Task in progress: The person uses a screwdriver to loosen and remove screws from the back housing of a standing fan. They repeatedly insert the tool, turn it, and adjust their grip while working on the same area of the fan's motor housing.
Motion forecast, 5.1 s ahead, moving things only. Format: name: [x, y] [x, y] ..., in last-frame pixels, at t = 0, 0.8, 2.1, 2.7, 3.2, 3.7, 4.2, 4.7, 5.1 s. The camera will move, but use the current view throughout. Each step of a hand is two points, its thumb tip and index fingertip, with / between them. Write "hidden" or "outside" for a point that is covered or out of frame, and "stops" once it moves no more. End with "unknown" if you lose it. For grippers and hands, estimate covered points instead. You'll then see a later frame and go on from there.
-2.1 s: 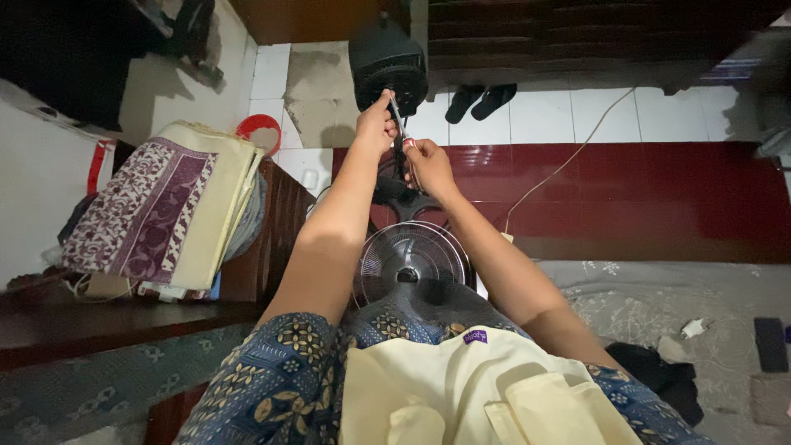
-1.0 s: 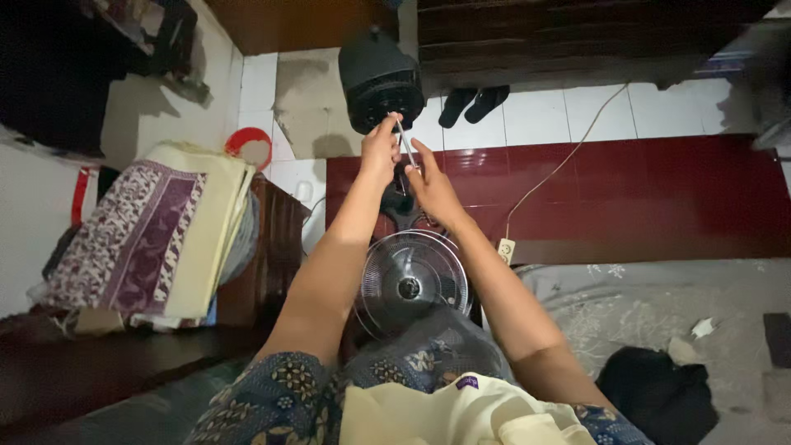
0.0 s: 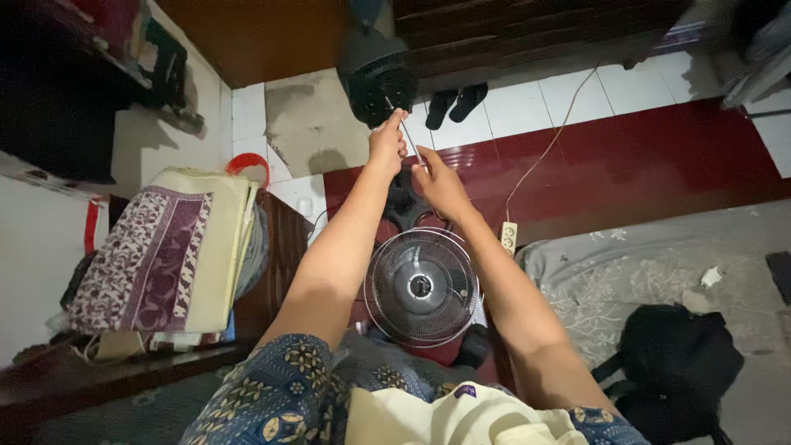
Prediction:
screwdriver with red striped handle: [419, 157] [420, 165] [398, 168] [397, 170] [392, 172] [394, 172] [392, 173] [392, 178] [389, 181]
black standing fan motor housing: [377, 78] [377, 78] [377, 78] [377, 78] [377, 78] [391, 90] [387, 94] [382, 101] [384, 101]
left hand: [398, 111]/[406, 116] [394, 125]/[402, 128] [374, 125]/[381, 126] [373, 128]/[380, 128] [355, 126]/[363, 133] [366, 127]/[361, 123] [369, 129]/[360, 127] stops
right hand: [415, 167]/[420, 148] [416, 174]/[417, 154] [392, 168]/[401, 161] [388, 165]/[398, 157] [385, 171]/[392, 169] [388, 170]/[393, 172] [388, 170]/[385, 176] [386, 174]/[387, 189] [384, 179]/[387, 192]

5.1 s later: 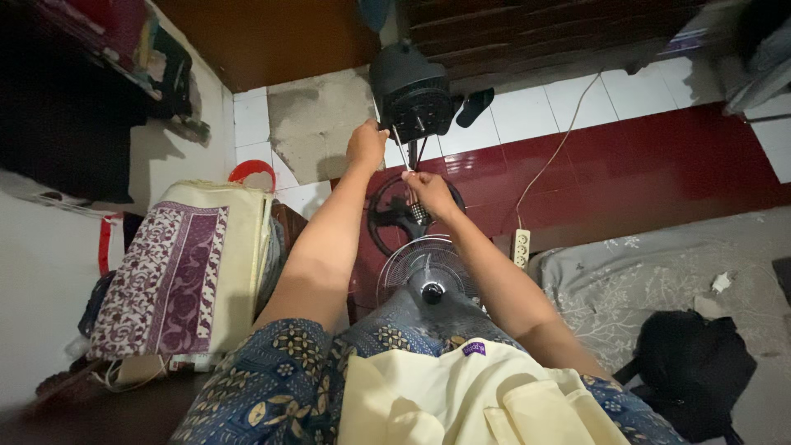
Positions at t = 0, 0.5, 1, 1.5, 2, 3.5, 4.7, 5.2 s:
screwdriver with red striped handle: [409, 177] [418, 171] [417, 174] [418, 173] [420, 172] [434, 174] [463, 137] [469, 111]
left hand: [387, 132]/[378, 131] [391, 132]/[381, 129] [393, 131]/[384, 128] [394, 132]/[384, 130] [394, 134]/[384, 130] [398, 142]/[400, 147] [375, 144]/[390, 154] [366, 116]/[395, 128]
right hand: [404, 175]/[407, 188] [412, 174]/[416, 185] [410, 168]/[415, 185] [415, 167]/[416, 190] [416, 168]/[419, 182] [417, 176]/[425, 188] [454, 129]/[453, 130] [463, 105]/[459, 104]

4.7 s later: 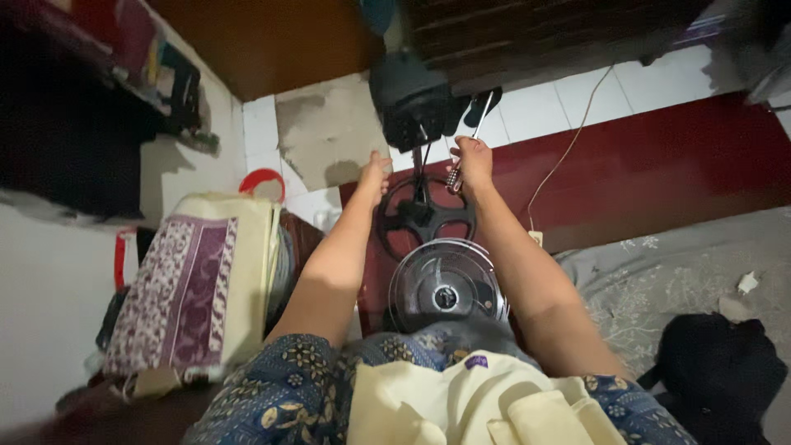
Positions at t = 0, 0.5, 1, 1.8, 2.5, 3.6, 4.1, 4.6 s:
screwdriver with red striped handle: [468, 146] [475, 120] [478, 121] [473, 123] [458, 150] [453, 150] [459, 148] [442, 142]
left hand: [378, 151]/[393, 160] [369, 122]/[399, 134] [376, 119]/[401, 127] [377, 117]/[395, 133] [376, 111]/[399, 129] [380, 109]/[401, 127] stops
right hand: [460, 138]/[458, 138] [469, 114]/[465, 112] [468, 112]/[465, 117] [461, 115]/[460, 119] [446, 149]/[442, 147] [438, 153]/[439, 148] [439, 148]/[444, 143] [424, 140]/[427, 136]

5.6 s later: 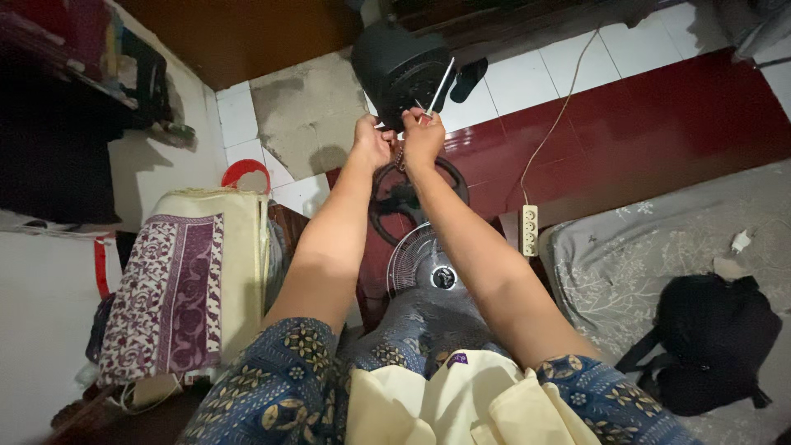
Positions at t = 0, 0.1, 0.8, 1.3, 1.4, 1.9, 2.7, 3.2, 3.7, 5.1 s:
screwdriver with red striped handle: [425, 119] [423, 117] [442, 130] [433, 130] [433, 131] [434, 143] [421, 170] [423, 171] [425, 170] [405, 157]
left hand: [378, 117]/[389, 119] [379, 116]/[389, 120] [398, 118]/[395, 139] [400, 117]/[390, 137] [401, 117]/[387, 134] [411, 140]/[407, 153] [392, 124]/[392, 135] [395, 127]/[398, 135] [396, 132]/[393, 144] [389, 113]/[391, 118]
right hand: [406, 112]/[412, 114] [405, 108]/[411, 109] [424, 124]/[428, 125] [412, 128]/[418, 130] [414, 130]/[419, 132] [415, 142]/[423, 142] [412, 174]/[415, 168] [415, 179]/[420, 171] [425, 178]/[428, 171] [401, 166]/[409, 153]

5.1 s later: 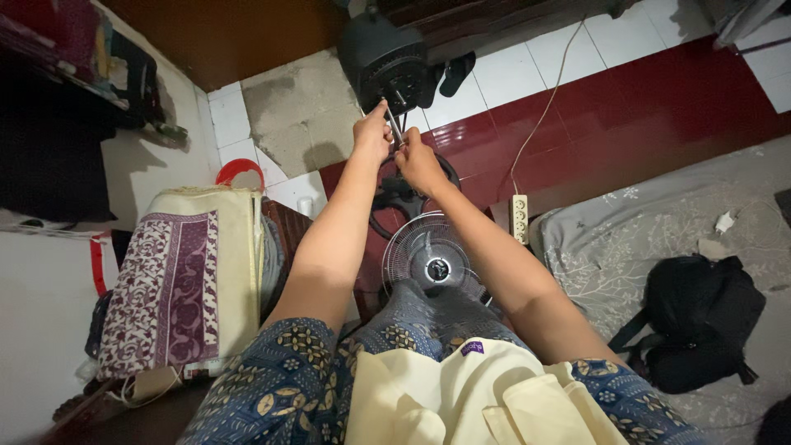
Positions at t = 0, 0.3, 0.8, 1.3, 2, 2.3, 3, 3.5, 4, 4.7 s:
left hand: [384, 101]/[387, 106] [381, 102]/[379, 116] [379, 105]/[377, 116] [390, 114]/[386, 132] stops
right hand: [398, 153]/[406, 140] [398, 151]/[403, 139] [400, 147]/[401, 137] [401, 153]/[414, 156] [397, 146]/[405, 167] stops

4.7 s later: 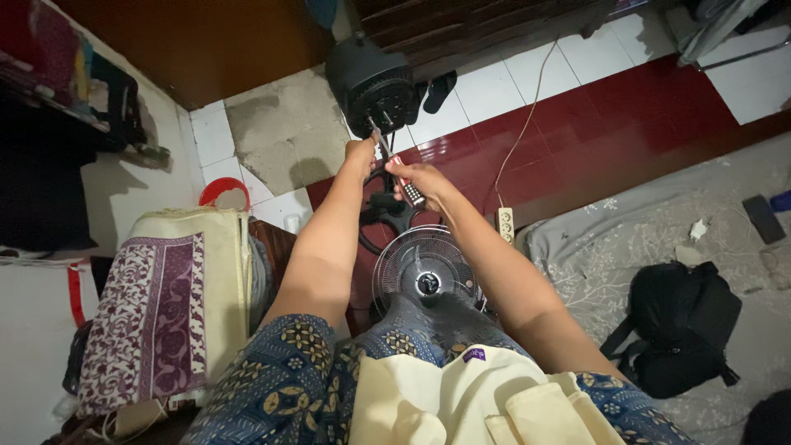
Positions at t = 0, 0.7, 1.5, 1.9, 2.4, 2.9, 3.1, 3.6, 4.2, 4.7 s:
left hand: [379, 130]/[376, 148] [378, 130]/[374, 147] [379, 131]/[376, 149] [379, 131]/[375, 148] [378, 131]/[375, 148] [379, 132]/[376, 150] [379, 130]/[376, 148] [382, 130]/[380, 148] [381, 128]/[380, 148] [370, 118]/[388, 127]
right hand: [388, 163]/[394, 176] [400, 157]/[392, 170] [397, 156]/[391, 171] [392, 157]/[392, 170] [391, 153]/[391, 168] [397, 147]/[393, 164] [399, 150]/[389, 168] [397, 154]/[388, 172] [388, 159]/[393, 173] [396, 145]/[389, 163]

